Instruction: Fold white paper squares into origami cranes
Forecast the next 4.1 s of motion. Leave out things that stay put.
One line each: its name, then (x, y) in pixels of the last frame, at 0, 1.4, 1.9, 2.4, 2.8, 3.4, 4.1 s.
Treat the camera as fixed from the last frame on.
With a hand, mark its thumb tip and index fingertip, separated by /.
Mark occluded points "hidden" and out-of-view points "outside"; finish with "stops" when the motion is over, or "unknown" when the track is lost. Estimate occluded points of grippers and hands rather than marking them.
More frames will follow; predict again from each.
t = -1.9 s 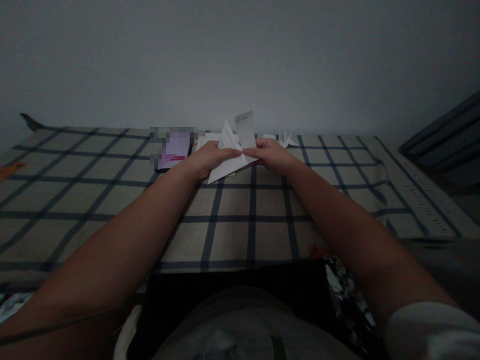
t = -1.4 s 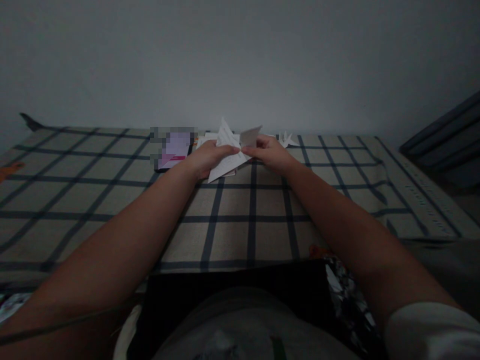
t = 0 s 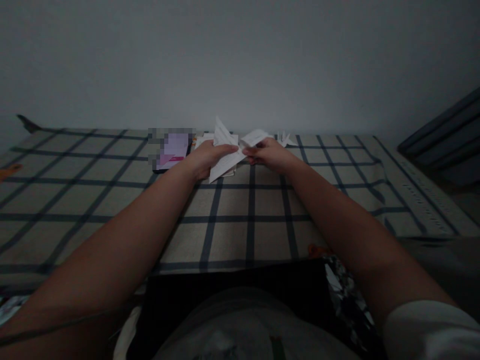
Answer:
white paper folded into a triangle: (226, 156) (223, 149) (227, 150) (231, 157) (232, 158) (226, 149) (242, 138)
white paper strip: (254, 139) (255, 141) (252, 151) (251, 149) (253, 154) stops
left hand: (238, 151)/(236, 147) (237, 145)/(234, 141) (237, 144)/(239, 143) (242, 154)/(240, 155) (241, 155)/(240, 156) (233, 141)/(231, 139) (246, 155)/(237, 130)
right hand: (241, 153)/(245, 152) (246, 136)/(251, 141) (251, 145)/(261, 155) (240, 148)/(240, 150) (245, 139)/(246, 145) (255, 151)/(253, 153) (245, 133)/(255, 144)

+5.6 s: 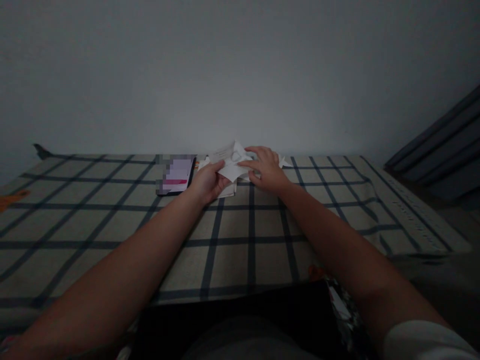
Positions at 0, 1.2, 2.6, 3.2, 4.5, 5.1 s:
white paper folded into a triangle: (232, 162) (236, 166) (232, 170) (232, 170) (241, 166) (238, 166)
left hand: (226, 162)/(231, 155) (239, 166)/(238, 166) (239, 168)/(236, 163) (238, 167)/(236, 163) (231, 156)/(230, 165) (224, 156)/(222, 158)
right hand: (249, 173)/(239, 166) (243, 163)/(247, 165) (242, 164)/(242, 168) (243, 164)/(241, 168) (249, 159)/(249, 162) (247, 160)/(248, 163)

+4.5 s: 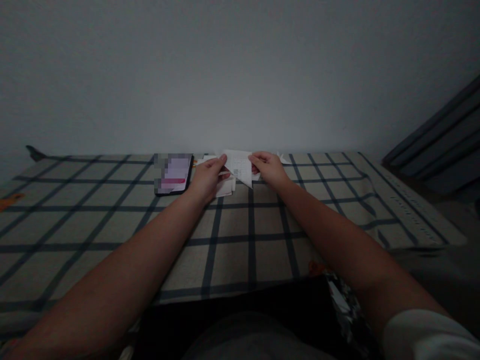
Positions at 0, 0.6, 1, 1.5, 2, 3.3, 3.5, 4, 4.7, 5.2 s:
white paper folded into a triangle: (239, 164) (236, 164) (236, 165) (238, 165) (239, 164) (235, 159) (234, 153) (234, 153) (238, 151) (237, 149)
left hand: (229, 154)/(228, 163) (222, 154)/(220, 156) (218, 151)/(219, 151) (219, 153)/(219, 154) (213, 147)/(220, 152) (231, 163)/(225, 171) (237, 161)/(230, 173) (238, 166)/(230, 178) (242, 169)/(235, 178) (243, 170)/(241, 177)

